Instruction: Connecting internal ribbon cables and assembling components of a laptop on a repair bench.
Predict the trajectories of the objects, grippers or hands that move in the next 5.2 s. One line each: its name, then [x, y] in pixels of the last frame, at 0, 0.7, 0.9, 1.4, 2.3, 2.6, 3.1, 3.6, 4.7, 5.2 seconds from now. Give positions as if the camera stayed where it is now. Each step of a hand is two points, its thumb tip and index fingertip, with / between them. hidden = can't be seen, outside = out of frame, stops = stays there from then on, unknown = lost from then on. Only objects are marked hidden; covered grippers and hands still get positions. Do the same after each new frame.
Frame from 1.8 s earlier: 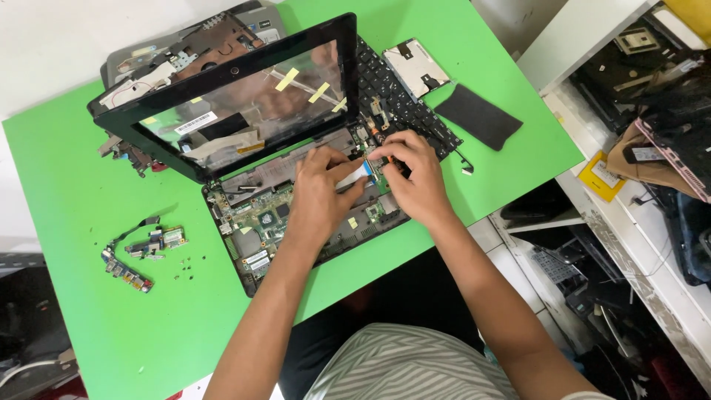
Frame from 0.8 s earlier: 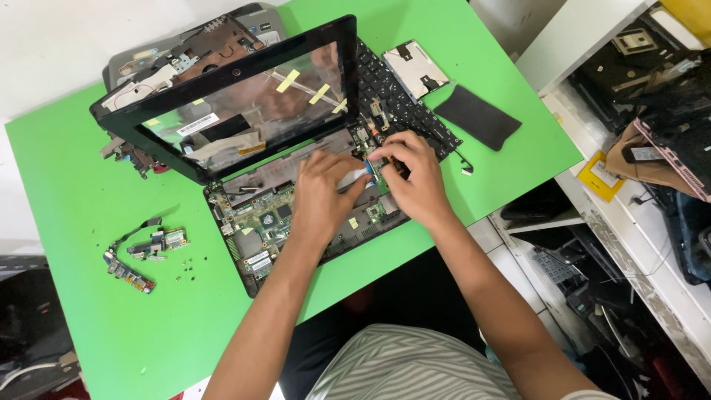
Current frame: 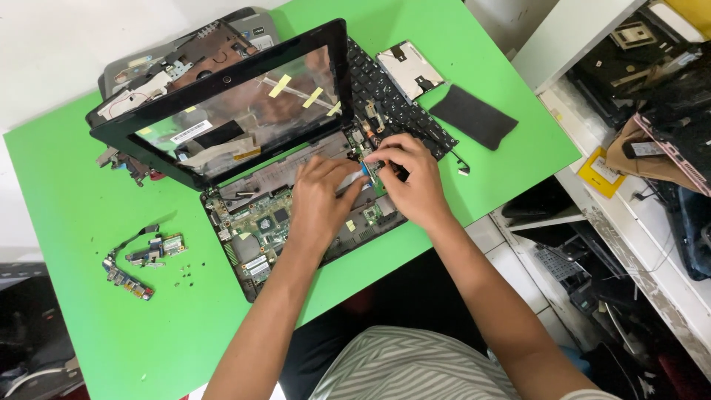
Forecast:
orange and black screwdriver: [379, 150] [377, 144] [378, 144] [382, 157] [382, 157] [380, 146] [382, 157] [378, 155] [384, 164] [381, 160]
left hand: [364, 178]/[362, 169] [361, 180]/[357, 151] [360, 178]/[355, 151] [361, 182]/[357, 148] [360, 179]/[353, 171] [365, 177]/[356, 161] [365, 195]/[364, 194] [358, 189]/[356, 190] [359, 191]/[360, 190] [362, 192]/[363, 189]
right hand: [389, 165]/[369, 162] [391, 166]/[371, 169] [390, 166]/[370, 169] [380, 168]/[372, 181] [386, 166]/[367, 173] [394, 160]/[368, 165] [399, 167]/[376, 165] [393, 169]/[372, 169] [368, 179]/[365, 164] [370, 179]/[365, 163]

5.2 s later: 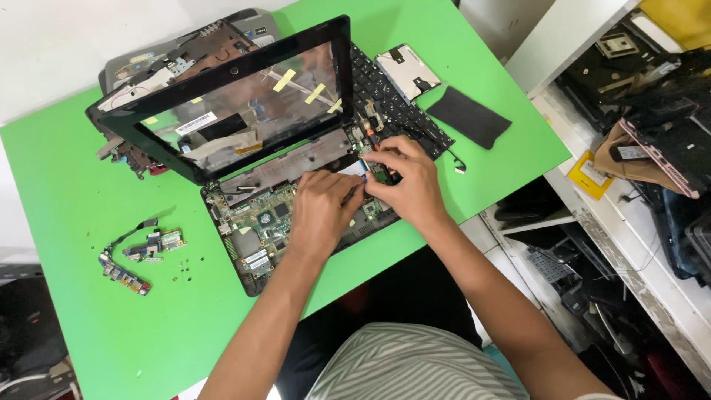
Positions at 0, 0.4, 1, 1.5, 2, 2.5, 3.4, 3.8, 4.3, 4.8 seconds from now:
left hand: [362, 187]/[363, 183] [363, 187]/[364, 184] [360, 183]/[362, 179] [362, 178]/[363, 159] [363, 181]/[363, 159] [363, 181]/[362, 174] stops
right hand: [370, 174]/[366, 158] [370, 172]/[367, 159] [393, 159]/[371, 152] [393, 158]/[372, 150] [374, 178]/[369, 168] [372, 180]/[368, 169] [381, 160]/[374, 154] stops

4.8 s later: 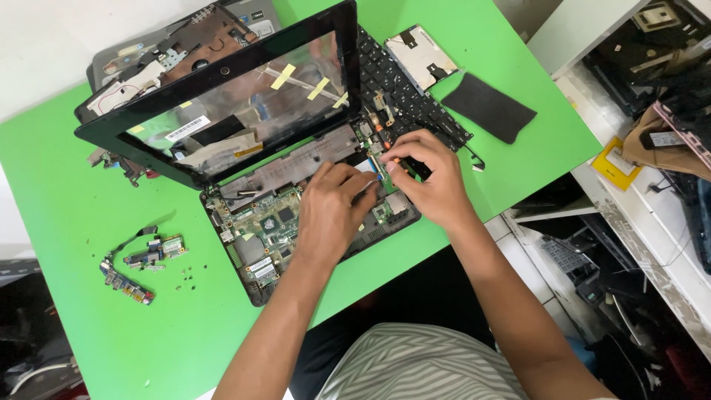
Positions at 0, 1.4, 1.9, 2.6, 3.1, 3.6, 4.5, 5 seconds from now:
left hand: [374, 184]/[374, 179] [374, 181]/[375, 178] [373, 182]/[376, 177] [375, 184]/[375, 178] [376, 189]/[373, 175] [373, 183]/[371, 180] [367, 185]/[380, 181] [377, 206]/[381, 178]
right hand: [390, 164]/[383, 158] [390, 165]/[383, 161] [395, 174]/[385, 169] [389, 179]/[387, 179] [403, 169]/[390, 170] [413, 150]/[398, 150] stops

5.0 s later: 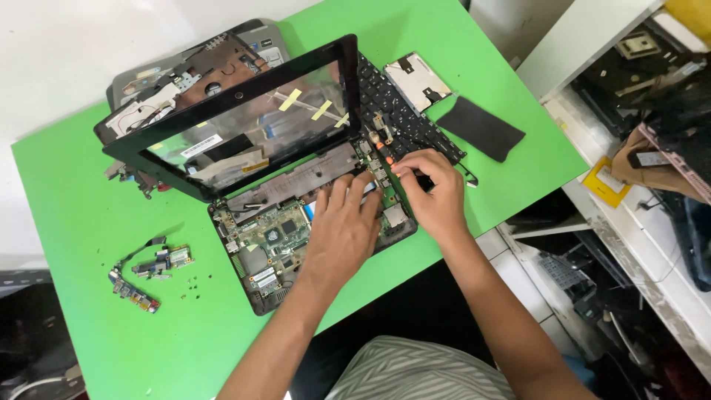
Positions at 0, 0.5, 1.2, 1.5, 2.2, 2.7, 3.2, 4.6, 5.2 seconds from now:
narrow white ribbon cable: [368, 191] [359, 199] [348, 209] stops
orange and black screwdriver: [390, 160] [390, 159] [391, 163] [411, 155] [355, 231] [325, 229] [332, 230] [329, 241] [350, 235]
left hand: [374, 220]/[378, 195] [369, 199]/[365, 179] [286, 211]/[285, 212] [250, 197]/[259, 196] [227, 193]/[243, 197] [210, 186]/[243, 191] [187, 198]/[208, 206] [266, 235]/[262, 244] [176, 291]/[179, 276]
right hand: [406, 168]/[393, 171] [406, 168]/[393, 171] [399, 174]/[399, 171] [430, 156]/[420, 160] [367, 233]/[368, 222] [334, 226]/[335, 223] [343, 228]/[341, 223] [344, 233]/[344, 233] [363, 225]/[362, 221]

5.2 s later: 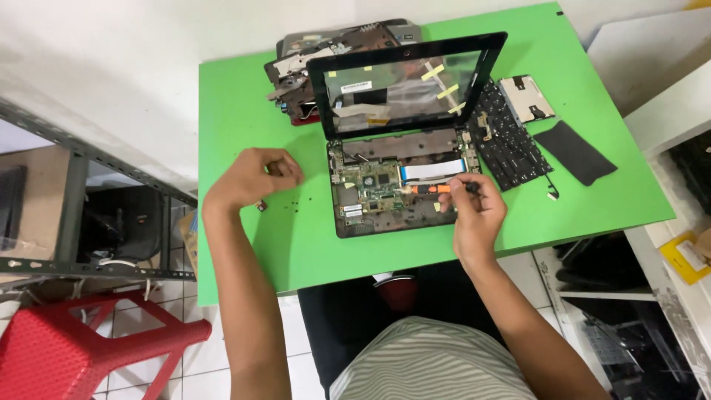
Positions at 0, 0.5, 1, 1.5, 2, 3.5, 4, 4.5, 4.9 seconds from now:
orange and black screwdriver: [441, 189] [486, 183] [518, 173] [509, 175] [505, 180] [553, 174] [547, 165] [526, 171] [507, 168]
left hand: [298, 184]/[300, 177] [296, 177]/[306, 157] [335, 153]/[332, 148] [345, 153]/[339, 157] [348, 155]/[342, 160] [391, 184]/[397, 184] [366, 139]/[363, 143] [359, 123]/[355, 107] [381, 97]/[373, 58]
right hand: [455, 183]/[455, 179] [528, 179]/[510, 176] [558, 163]/[540, 163] [546, 164]/[530, 164] [536, 168]/[522, 167] [580, 179]/[569, 177] [541, 179]/[544, 172] [523, 186]/[518, 186] [512, 182]/[501, 182]

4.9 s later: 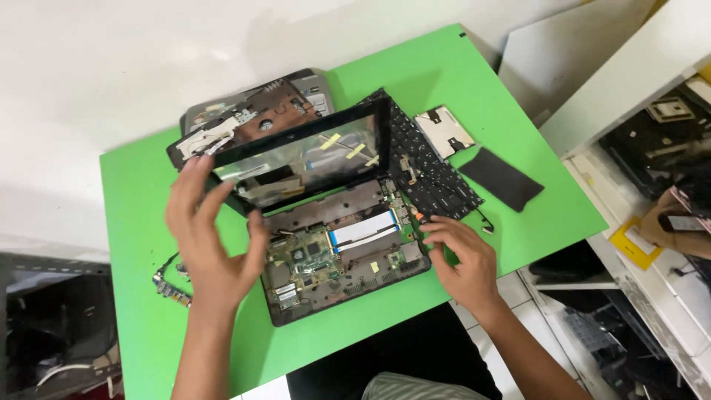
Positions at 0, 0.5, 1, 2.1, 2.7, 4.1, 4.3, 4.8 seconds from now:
maroon ASUS laptop: [323, 207] [321, 209] [334, 230] [337, 254] [282, 211] [239, 133] stops
left hand: [258, 209]/[231, 180] [238, 170]/[257, 144] [227, 243]/[270, 197] [301, 310]/[251, 286] [199, 269]/[180, 237] [222, 194]/[210, 170] [276, 209]/[277, 196] [297, 223]/[300, 211]
right hand: [435, 242]/[424, 244] [435, 234]/[426, 234] [437, 237]/[430, 228] [391, 238]/[399, 205] [363, 202]/[362, 160] [333, 219]/[330, 212] [361, 223]/[358, 208] [435, 248]/[446, 250]

